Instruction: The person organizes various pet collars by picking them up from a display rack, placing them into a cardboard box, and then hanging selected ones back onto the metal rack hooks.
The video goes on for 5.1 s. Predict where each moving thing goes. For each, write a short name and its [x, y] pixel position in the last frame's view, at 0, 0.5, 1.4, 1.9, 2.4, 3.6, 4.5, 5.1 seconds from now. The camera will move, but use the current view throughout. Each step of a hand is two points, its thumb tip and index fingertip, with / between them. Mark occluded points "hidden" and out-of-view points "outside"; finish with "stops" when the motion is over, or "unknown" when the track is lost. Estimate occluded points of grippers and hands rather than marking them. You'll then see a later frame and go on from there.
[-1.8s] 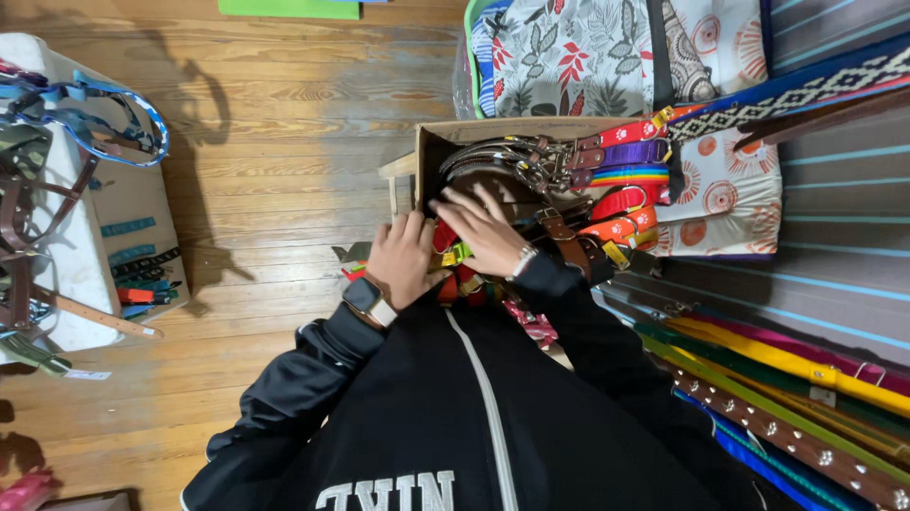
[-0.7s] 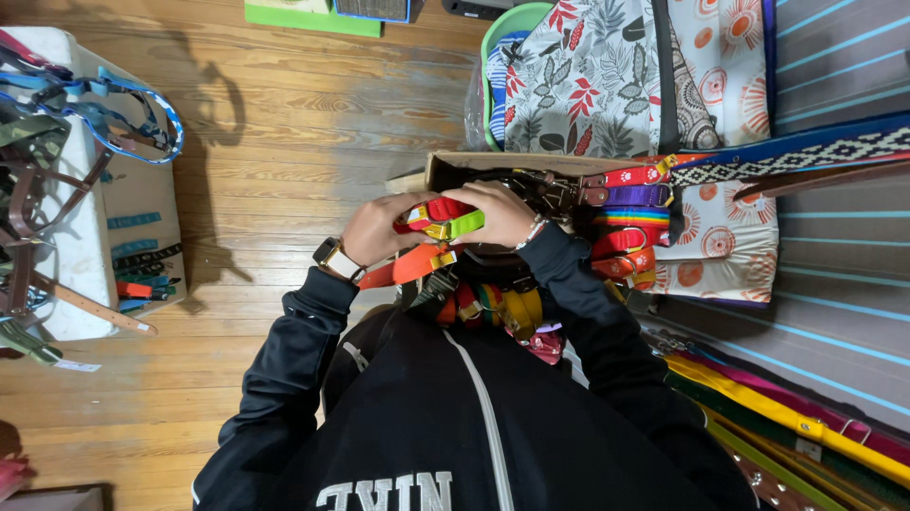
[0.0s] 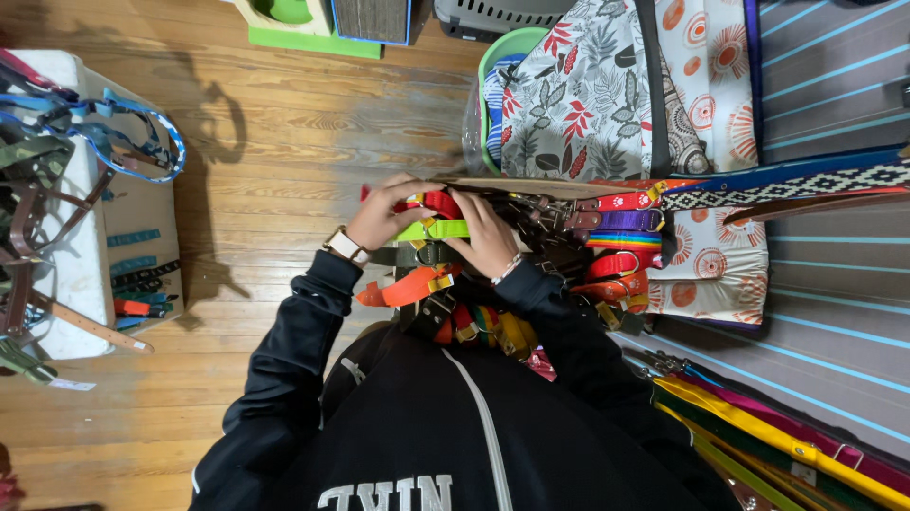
red paw-print collar: [620, 202] [620, 202] [620, 202] [620, 202] [620, 202] [614, 203] [701, 239] [733, 320]
purple collar: [626, 220] [626, 220] [626, 220] [626, 220] [626, 220] [605, 217] [686, 265] [695, 294]
left hand: [435, 216]/[441, 186] [453, 209]/[450, 164] [524, 321]/[569, 264] [498, 326]/[572, 279] [649, 376]/[646, 304] [592, 268]/[591, 244] [680, 217]/[680, 211] [751, 314]/[741, 310]
right hand: [444, 241]/[448, 196] [443, 243]/[468, 191] [723, 340]/[694, 296] [758, 382]/[718, 316] [698, 357]/[748, 325] [598, 229]/[625, 170] [675, 269]/[685, 242] [693, 317]/[695, 325]

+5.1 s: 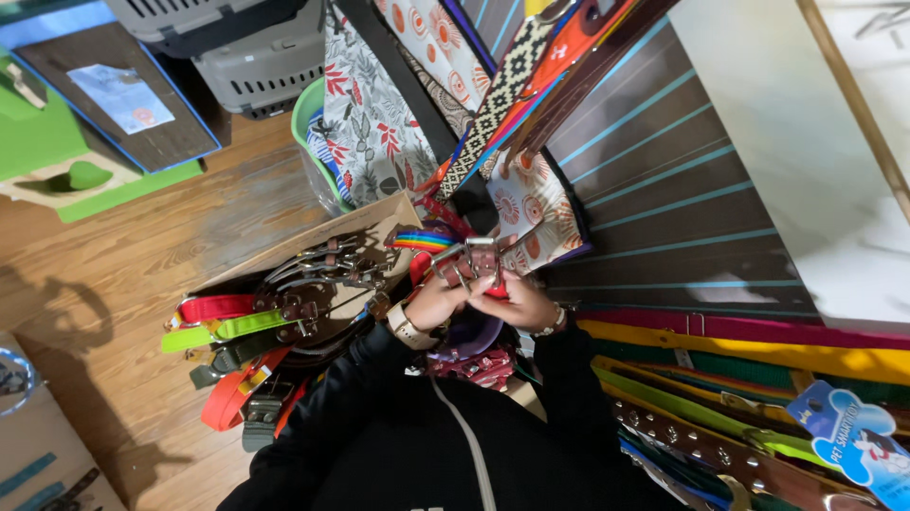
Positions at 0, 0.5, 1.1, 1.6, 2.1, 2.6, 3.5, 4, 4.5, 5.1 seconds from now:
red paw-print collar: [492, 278] [530, 267] [530, 266] [551, 295] [552, 300] [620, 316] [737, 126] [759, 144] [601, 134] [574, 135]
purple collar: [458, 270] [501, 261] [501, 258] [527, 284] [535, 284] [609, 269] [770, 68] [766, 96] stops
rainbow striped collar: [422, 241] [431, 244] [459, 242] [513, 241] [567, 221] [664, 65] [695, 9] [778, 10] [546, 174] [546, 174]
left hand: [501, 265]/[502, 262] [411, 247]/[415, 224] [446, 225]/[454, 222] [514, 233]/[451, 154] [580, 204]/[601, 188] [718, 95]/outside [732, 48]/outside [817, 9]/outside [645, 85]/[693, 17] [497, 159]/[514, 135]
right hand: [466, 292]/[474, 297] [499, 273]/[495, 295] [495, 275]/[489, 264] [524, 291]/[514, 295] [543, 304]/[550, 275] [601, 262]/[625, 251] [729, 89]/[704, 128] [778, 111]/[788, 123] [606, 114]/[600, 129] [694, 5]/[618, 47]

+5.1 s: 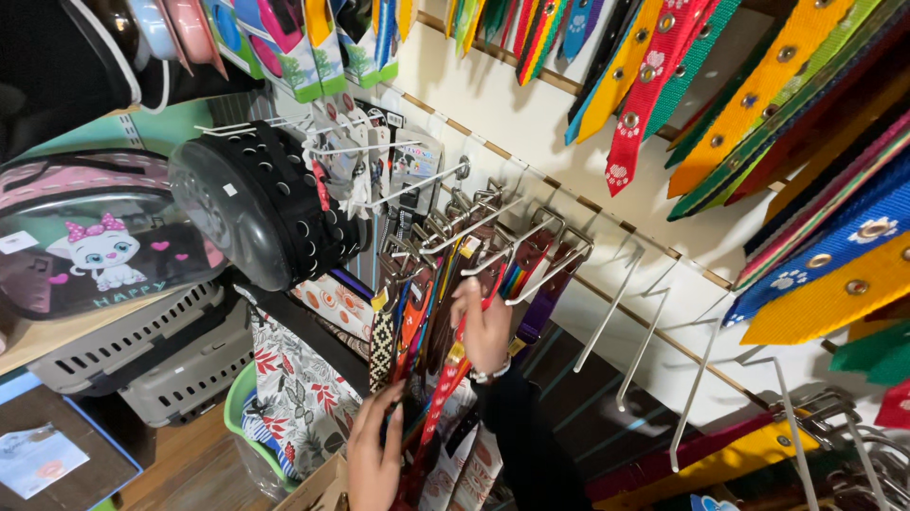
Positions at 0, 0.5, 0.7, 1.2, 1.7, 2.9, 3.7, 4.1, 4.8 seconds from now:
red paw-print collar: [455, 362] [469, 345] [491, 346] stops
plain red collar with leather end: hidden hidden hidden hidden outside [383, 506] [334, 495] [348, 459] [423, 465]
orange paw-print collar: hidden hidden hidden hidden outside outside outside [355, 506] [409, 506]
left hand: [396, 409]/[404, 384] [429, 430]/[434, 411] [418, 450]/[423, 427] outside outside outside outside outside outside
right hand: [474, 282]/[448, 309] [500, 266]/[472, 282] [466, 328]/[517, 294] outside outside [398, 510]/[376, 494] [366, 491]/[350, 475] [381, 461]/[369, 447] [446, 470]/[448, 459]

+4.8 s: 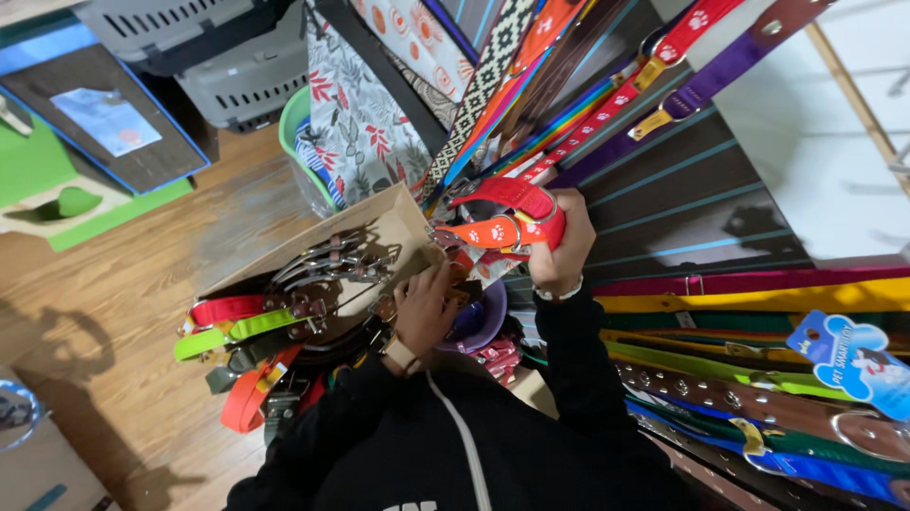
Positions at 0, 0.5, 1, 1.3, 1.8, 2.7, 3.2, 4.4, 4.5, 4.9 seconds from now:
plain red collar with leather end: [515, 199] [530, 234] [551, 246] [578, 270] [638, 181] [669, 107] [656, 115] [648, 107] [645, 105] [605, 138]
orange paw-print collar: [491, 231] [495, 245] [503, 242] [528, 233] [488, 217] [548, 115] [567, 79] [595, 42] [595, 45] outside
left hand: [453, 304]/[445, 262] [477, 214]/[496, 225] [558, 233]/[544, 196] [590, 263]/[583, 217] [530, 213]/[536, 201] [626, 32]/[626, 74] outside/[653, 27] outside outside outside
right hand: [534, 212]/[538, 202] [541, 252]/[554, 246] [584, 259]/[567, 236] [595, 197]/[567, 187] [639, 177]/[638, 139] [754, 21]/[727, 24] [716, 63]/[700, 58] [693, 93]/[765, 64] [686, 99]/[773, 82] [730, 33]/outside

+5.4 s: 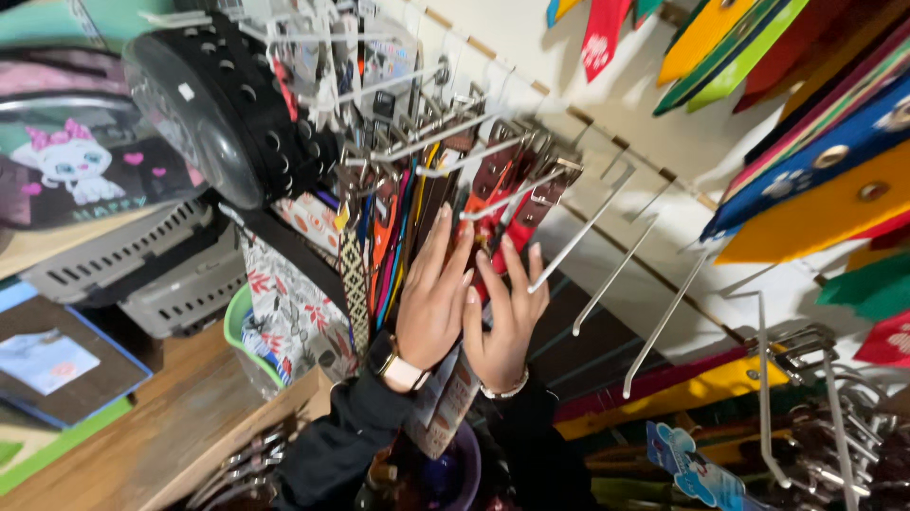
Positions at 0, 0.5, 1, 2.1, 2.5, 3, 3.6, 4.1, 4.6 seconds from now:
orange and dark green collar pair: hidden hidden [367, 479] [400, 455] [397, 437] [428, 412] [445, 349] [463, 291] [492, 280]
left hand: [472, 273]/[472, 226] [364, 478]/[381, 445] outside/[313, 507] [350, 501]/outside [345, 432]/[366, 407] [417, 407]/[421, 388] [410, 371]/[411, 340] [422, 328]/[441, 302] [480, 286]/[508, 272]
right hand: [473, 286]/[483, 252] [423, 459]/[406, 451] [381, 499]/[367, 493] [397, 509]/[392, 456] [404, 510]/[410, 464] [458, 412]/[439, 377] [448, 359]/[449, 315] [476, 284]/[481, 249] [512, 272]/[509, 250]

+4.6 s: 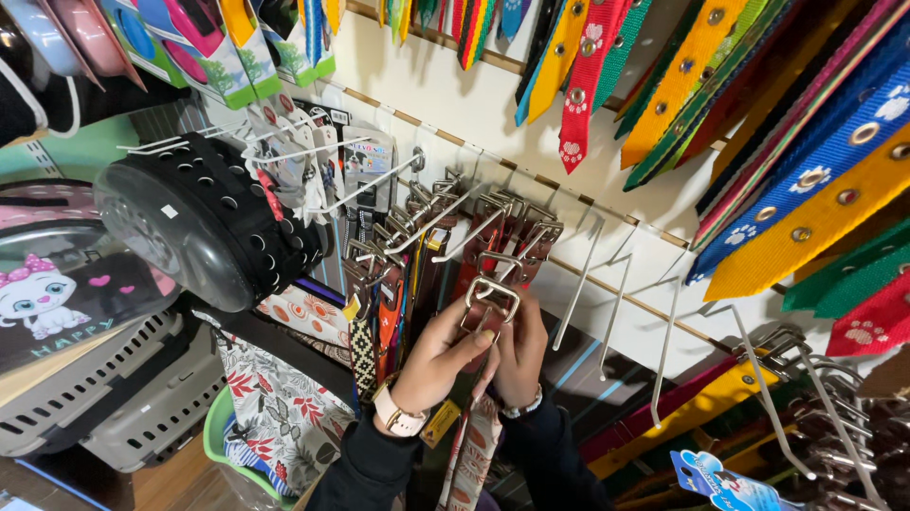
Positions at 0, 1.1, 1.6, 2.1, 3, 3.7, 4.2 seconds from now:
orange and dark green collar pair: [481, 326] [492, 328] [479, 346] stops
left hand: [489, 329]/[509, 312] [423, 424]/[428, 420] [435, 452]/[441, 449] outside outside outside outside
right hand: [507, 313]/[500, 293] [504, 290]/[528, 266] [505, 354]/[523, 324] [497, 500]/[488, 481] outside outside outside

